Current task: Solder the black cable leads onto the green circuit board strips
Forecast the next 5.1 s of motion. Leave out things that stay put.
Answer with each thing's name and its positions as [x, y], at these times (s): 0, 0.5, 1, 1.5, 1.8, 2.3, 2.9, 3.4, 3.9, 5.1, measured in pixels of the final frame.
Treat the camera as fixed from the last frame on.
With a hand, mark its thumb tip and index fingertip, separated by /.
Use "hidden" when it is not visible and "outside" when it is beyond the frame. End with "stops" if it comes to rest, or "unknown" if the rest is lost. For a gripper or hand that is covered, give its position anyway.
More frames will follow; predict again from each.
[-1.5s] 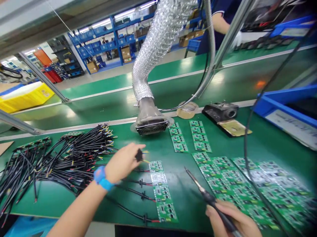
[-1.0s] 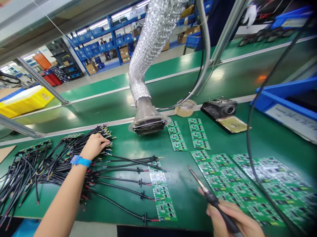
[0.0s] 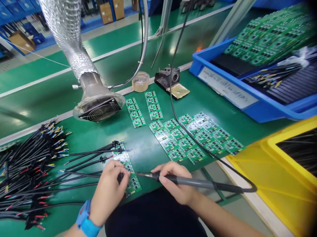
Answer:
soldering iron: [182, 181] [181, 180] [180, 177] [177, 178] [182, 175] [176, 176] [176, 177] [183, 175] [188, 177] [173, 168]
left hand: [128, 172]/[129, 177] [129, 171]/[130, 175] [129, 171]/[130, 175] [129, 170]/[130, 173] [129, 169]/[129, 172] [129, 168]/[129, 173] [128, 166]/[128, 174] [128, 166]/[125, 172] [125, 152]/[126, 149] [125, 159]/[125, 162]
right hand: [161, 176]/[162, 177] [158, 173]/[159, 174] [160, 171]/[162, 173] [156, 172]/[157, 173] [161, 170]/[162, 170] [156, 171]/[157, 171] [157, 172]/[158, 171] [168, 169]/[169, 168] [170, 169]/[171, 167] [152, 162]/[153, 162]

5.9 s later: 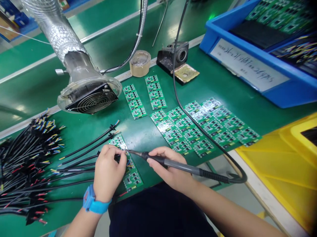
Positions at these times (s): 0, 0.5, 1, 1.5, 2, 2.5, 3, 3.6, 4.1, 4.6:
soldering iron: [172, 164] [174, 160] [171, 160] [183, 161] [190, 175] [192, 176] [203, 188] [198, 188] [203, 185] [197, 186]
black cable with blue and yellow leads: [90, 151] [90, 151] [90, 151] [90, 151] [86, 152] [85, 152] [95, 179] stops
left hand: [123, 152]/[123, 155] [123, 152]/[123, 155] [123, 150]/[123, 152] [122, 149]/[122, 155] [116, 137]/[112, 136] [114, 134]/[112, 132] [134, 183]/[138, 182] [135, 182]/[138, 183] stops
right hand: [149, 159]/[149, 157] [151, 154]/[151, 152] [147, 156]/[147, 152] [160, 153]/[161, 152] [167, 164]/[170, 161] [167, 164]/[170, 160] [174, 182]/[176, 185] [172, 184]/[173, 186] [175, 181]/[176, 182] [171, 181]/[171, 182]

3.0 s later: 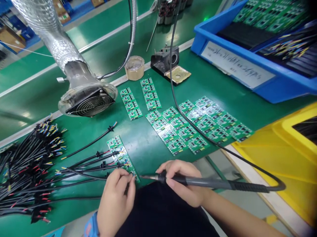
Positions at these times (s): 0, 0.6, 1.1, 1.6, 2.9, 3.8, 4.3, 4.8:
soldering iron: [193, 182] [189, 182] [193, 179] [188, 181] [183, 173] [179, 164] [179, 160] [166, 155]
black cable with blue and yellow leads: [94, 177] [94, 178] [95, 178] [95, 179] [94, 183] [93, 184] [95, 181] [95, 181]
black cable with blue and yellow leads: [91, 144] [91, 144] [91, 144] [91, 144] [91, 144] [91, 144] [87, 146] [85, 152]
left hand: [131, 181]/[135, 179] [133, 180]/[135, 181] [133, 180]/[136, 180] [133, 180]/[136, 182] [130, 176]/[134, 176] [129, 175]/[128, 172] [113, 127]/[111, 126] [112, 139]/[112, 140]
right hand: [168, 178]/[169, 180] [166, 180]/[166, 182] [168, 177]/[168, 177] [165, 177]/[164, 178] [160, 171]/[161, 172] [157, 157]/[159, 156] [161, 152]/[162, 149] [145, 150]/[146, 147]

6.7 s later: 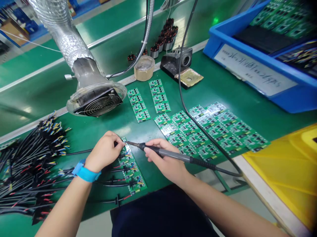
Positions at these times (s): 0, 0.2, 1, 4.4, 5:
soldering iron: [167, 153] [167, 153] [167, 148] [162, 162] [148, 211]
right hand: [147, 148]/[146, 146] [147, 148]/[147, 146] [145, 145]/[145, 142] [146, 156]/[146, 148] [141, 199]/[129, 196]

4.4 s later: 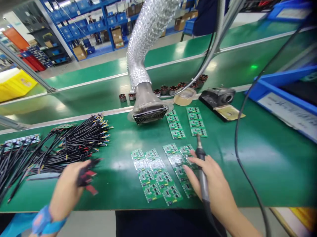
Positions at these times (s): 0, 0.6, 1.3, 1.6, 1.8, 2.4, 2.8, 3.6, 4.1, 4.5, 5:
soldering iron: [203, 176] [189, 214] outside outside outside outside outside outside outside outside outside
black cable with red leads: hidden [96, 179] [101, 189] [101, 189] stops
black cable with red leads: hidden [92, 169] [99, 168] [99, 168] [99, 168] [99, 168] [99, 168] [99, 168] [99, 168] [99, 168] [97, 172]
black cable with red leads: hidden [91, 166] [102, 164] stops
black cable with red leads: hidden [95, 165] [109, 165] stops
right hand: [184, 167]/[186, 160] [177, 203]/[171, 194] outside outside outside outside outside outside outside outside [175, 225]/[170, 224]

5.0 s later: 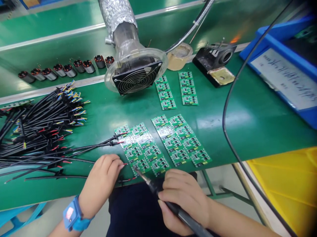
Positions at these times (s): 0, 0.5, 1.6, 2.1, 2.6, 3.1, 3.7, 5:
soldering iron: [176, 209] [169, 204] [173, 193] [166, 201] [162, 200] [179, 187] [169, 187] [163, 185]
black cable with red leads: [69, 159] [69, 160] [69, 160] [69, 161] [69, 162] [70, 174] [64, 174] [64, 174]
black cable with red leads: [77, 147] [77, 147] [77, 147] [77, 147] [77, 147] [77, 147] [73, 154] [73, 166]
left hand: [122, 166]/[123, 164] [123, 168]/[125, 167] [123, 171]/[126, 167] [124, 168]/[127, 168] [124, 164]/[126, 169] [119, 169]/[123, 173] [116, 154]/[120, 149] [120, 153]/[116, 160]
right hand: [163, 198]/[159, 200] [156, 191]/[152, 193] [156, 184]/[157, 185] [151, 190]/[151, 191] [149, 187]/[148, 189] [161, 174]/[164, 175] [151, 175]/[152, 174] [144, 173]/[145, 172]

